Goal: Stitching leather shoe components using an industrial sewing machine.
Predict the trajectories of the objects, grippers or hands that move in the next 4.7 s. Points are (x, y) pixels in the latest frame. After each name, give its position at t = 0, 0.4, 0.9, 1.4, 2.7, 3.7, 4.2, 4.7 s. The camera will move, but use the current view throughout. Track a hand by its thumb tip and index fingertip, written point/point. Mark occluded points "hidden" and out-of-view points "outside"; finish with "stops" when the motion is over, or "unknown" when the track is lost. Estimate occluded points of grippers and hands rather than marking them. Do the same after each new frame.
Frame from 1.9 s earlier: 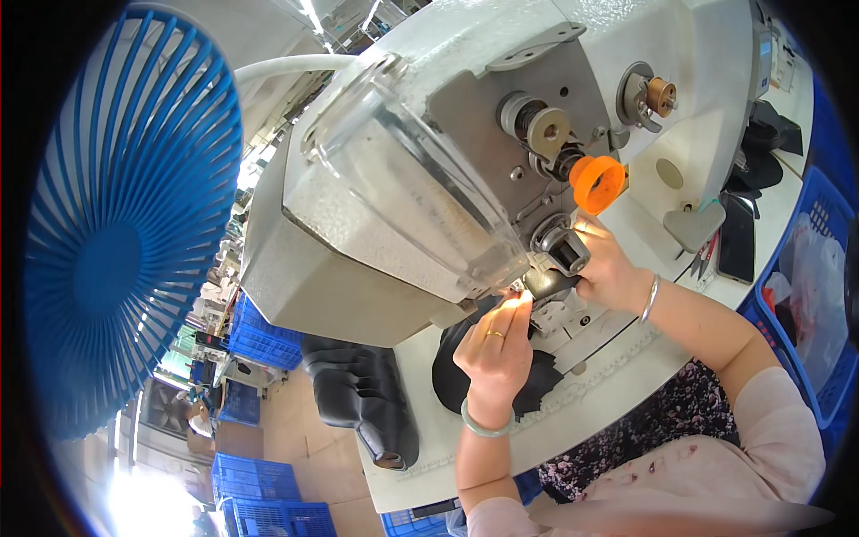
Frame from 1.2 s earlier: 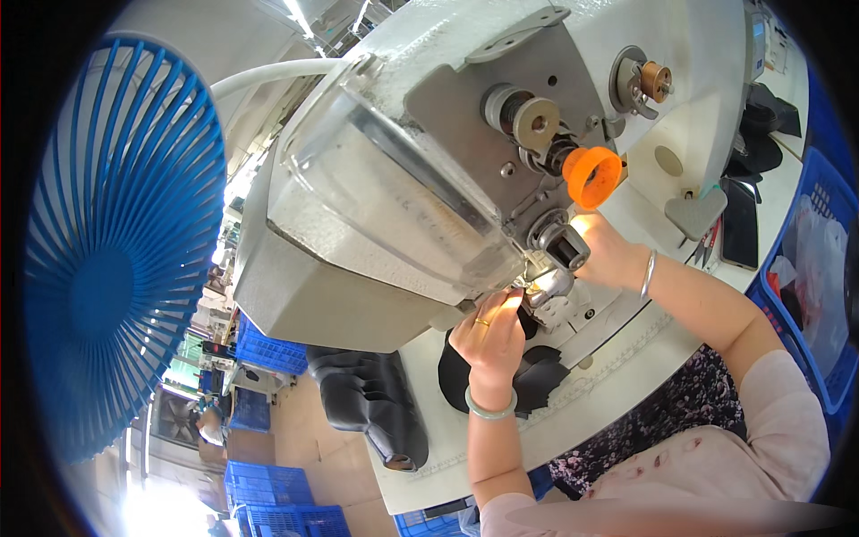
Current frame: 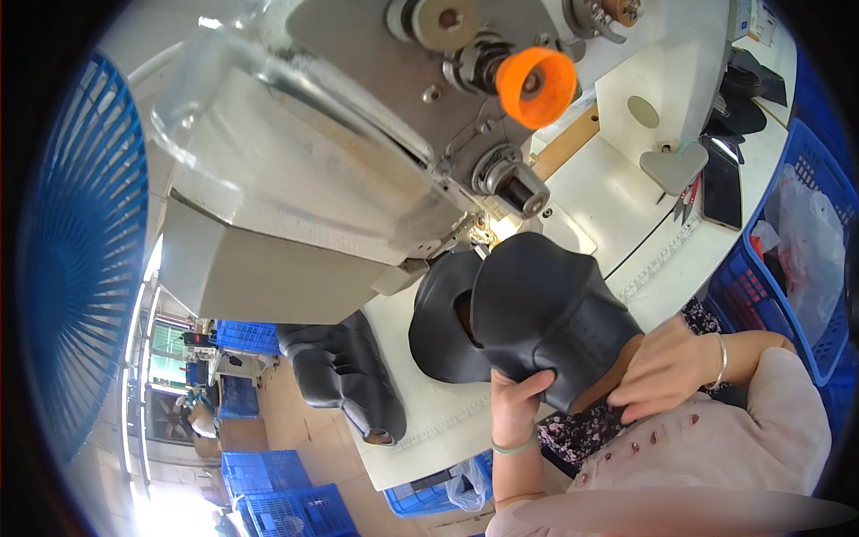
black leather shoe upper: (550, 320) (558, 347) (552, 362) (363, 422) hidden (385, 420) stops
black leather tongue panel: (761, 81) (761, 81) (761, 81) hidden (753, 69) (779, 143) (594, 312) (564, 275)
U-shaped black leather piece: (436, 322) (436, 322) (436, 322) (436, 322) (436, 322) (436, 322) (436, 322) (494, 292)
left hand: (554, 372)/(533, 327) (552, 394)/(515, 350) (543, 369)/(508, 361) (339, 424)/(334, 426) (423, 401)/(388, 387) (499, 395)/(476, 357) (591, 344)/(589, 329) (488, 289)/(480, 271)
right hand: (619, 397)/(612, 375) (613, 378)/(592, 357) (604, 380)/(583, 360) (597, 368)/(577, 351) (735, 87)/(735, 77) (775, 205)/(775, 196) (634, 289)/(610, 269) (591, 249)/(563, 258)

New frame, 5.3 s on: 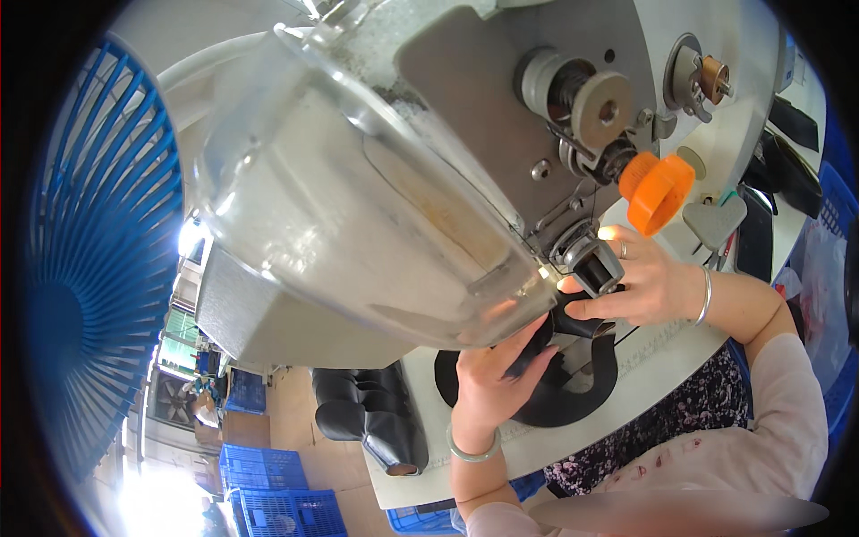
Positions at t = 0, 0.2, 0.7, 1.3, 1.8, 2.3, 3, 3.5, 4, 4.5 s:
black leather tongue panel: (580, 317) (582, 316) (581, 311) (585, 311) (578, 293) (584, 302) (577, 312) (569, 315) (566, 313) (562, 310)
U-shaped black leather piece: (553, 403) (554, 391) (554, 384) (557, 390) (556, 395) (548, 418) (549, 392) stops
left hand: (546, 352)/(540, 313) (548, 344)/(545, 309) (539, 339)/(544, 308) (539, 336)/(542, 306) (525, 342)/(538, 304) (525, 339)/(534, 305) (520, 329)/(533, 301) (517, 333)/(530, 306) (520, 329)/(532, 302) (521, 323)/(528, 299)
right hand: (589, 307)/(582, 307) (585, 310)/(581, 308) (589, 305)/(574, 307) (588, 295)/(574, 301) (606, 329)/(594, 324) (574, 324)/(595, 350) (566, 294)/(590, 336) (564, 294)/(587, 332) (561, 287)/(587, 326) (557, 291)/(587, 269)

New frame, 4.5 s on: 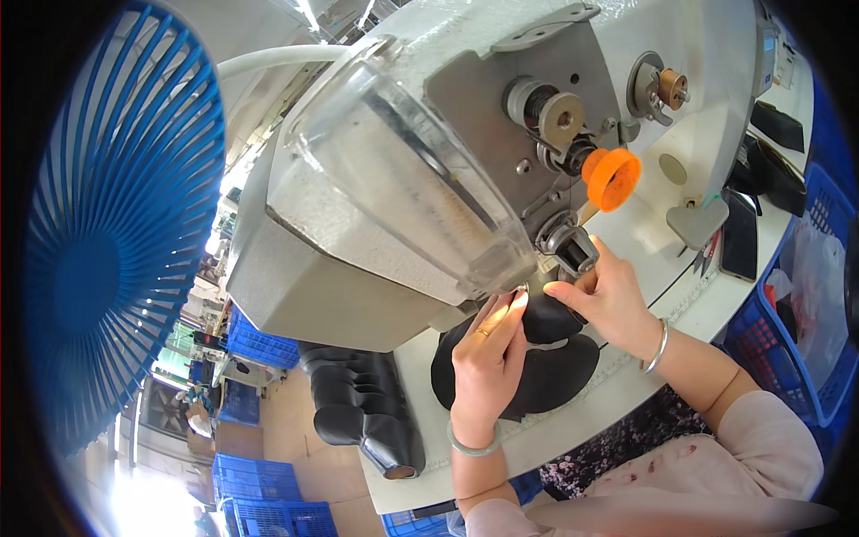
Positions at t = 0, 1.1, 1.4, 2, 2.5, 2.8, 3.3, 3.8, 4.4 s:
black leather tongue panel: (554, 309) (563, 305) (562, 303) (572, 300) (576, 303) (584, 300) (581, 305) (572, 305) (578, 301)
U-shaped black leather piece: (544, 384) (564, 385) (569, 381) (579, 377) (577, 380) (588, 380) (580, 373) (565, 366) (582, 361)
left hand: (515, 322)/(522, 298) (534, 322)/(524, 298) (535, 323)/(522, 300) (583, 326)/(576, 304) (544, 357)/(551, 329) (535, 390)/(562, 358) (567, 380)/(562, 366) (527, 345)/(528, 306) (531, 346)/(535, 304)
right hand: (549, 290)/(576, 270) (551, 276)/(556, 237) (547, 273)/(548, 240) (584, 247)/(587, 243) (571, 294)/(579, 275) (567, 293)/(574, 273) (569, 283)/(578, 279) (567, 280)/(576, 277) (566, 275)/(576, 276)

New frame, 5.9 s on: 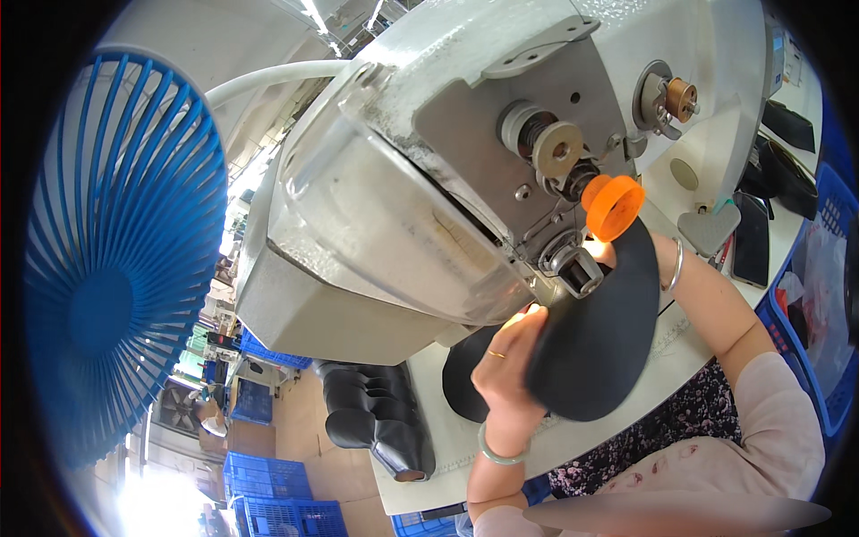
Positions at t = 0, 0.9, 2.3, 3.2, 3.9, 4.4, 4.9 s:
black leather tongue panel: (591, 271) (599, 285) (597, 293) (587, 312) stops
U-shaped black leather piece: (593, 352) (589, 358) (572, 359) (551, 364) (584, 360) (566, 362) (570, 371)
left hand: (538, 346)/(536, 315) (537, 352)/(539, 314) (523, 355)/(532, 309) (524, 397)/(530, 326) (557, 382)/(559, 313) (536, 367)/(542, 320) (528, 375)/(550, 323)
right hand: (553, 254)/(566, 249) (553, 248)/(563, 249) (563, 242)/(575, 245) (567, 263)/(573, 252) (567, 269)/(589, 266) stops

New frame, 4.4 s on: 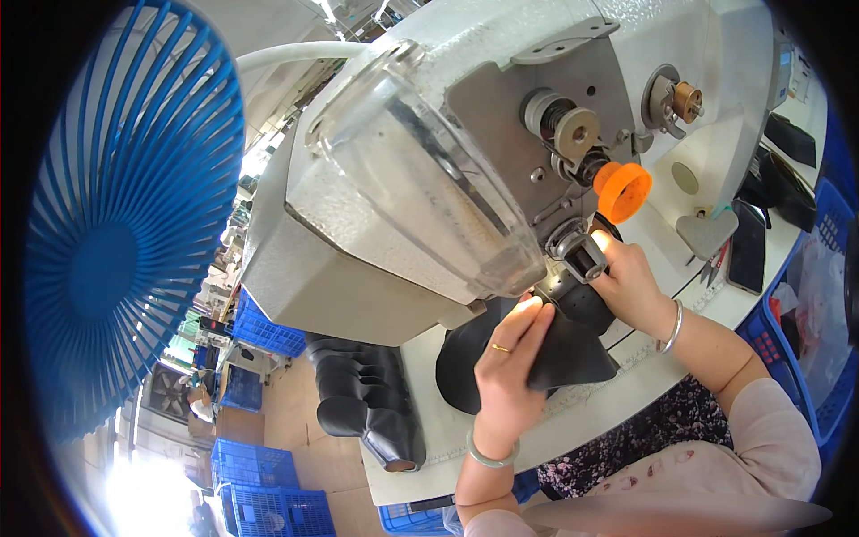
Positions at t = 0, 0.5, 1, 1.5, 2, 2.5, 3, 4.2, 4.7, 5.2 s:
black leather tongue panel: (585, 306) (586, 310) (581, 313) (577, 304) (579, 308) (577, 302) (574, 298) (568, 290) (573, 286) (575, 294)
U-shaped black leather piece: (566, 354) (570, 363) (563, 363) (560, 353) (565, 356) (575, 347) (572, 342) (570, 330) (572, 321) (574, 331)
left hand: (536, 358)/(544, 311) (528, 366)/(552, 314) (522, 361)/(548, 313) (525, 357)/(546, 309) (528, 359)/(546, 317) (526, 362)/(550, 311) (520, 357)/(544, 308) (514, 346)/(538, 305) (524, 352)/(535, 309) (537, 351)/(543, 312)
right hand: (571, 261)/(594, 265) (575, 263)/(588, 265) (569, 259)/(588, 264) (566, 253)/(587, 254) (565, 254)/(585, 257) (564, 251)/(582, 252) (564, 252)/(584, 251) (558, 243)/(567, 228) (555, 239)/(571, 232) (552, 239)/(561, 227)

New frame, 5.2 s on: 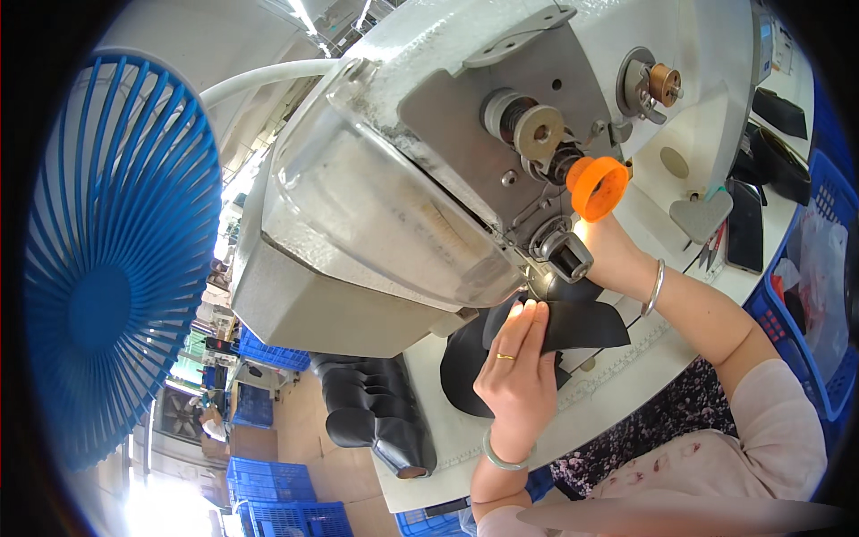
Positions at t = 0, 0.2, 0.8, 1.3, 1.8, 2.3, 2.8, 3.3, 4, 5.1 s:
U-shaped black leather piece: (574, 325) (576, 323) (575, 305) (540, 313) (573, 314) (563, 316) (554, 318) (530, 320) (537, 327) (529, 318)
left hand: (539, 348)/(542, 308) (545, 349)/(548, 308) (541, 339)/(542, 296) (526, 339)/(522, 301) (526, 343)/(538, 301) (514, 337)/(529, 299) (508, 330)/(522, 298) (527, 335)/(528, 301) (514, 338)/(529, 301) (520, 329)/(528, 303)
right hand: (547, 234)/(555, 222) (546, 231)/(552, 218) (546, 226)/(551, 222) (554, 235)/(562, 229) (546, 228)/(552, 220) (547, 226)/(561, 218) (560, 236)/(584, 226) (574, 269)/(603, 284) (574, 282)/(597, 300) (565, 280)/(583, 299)

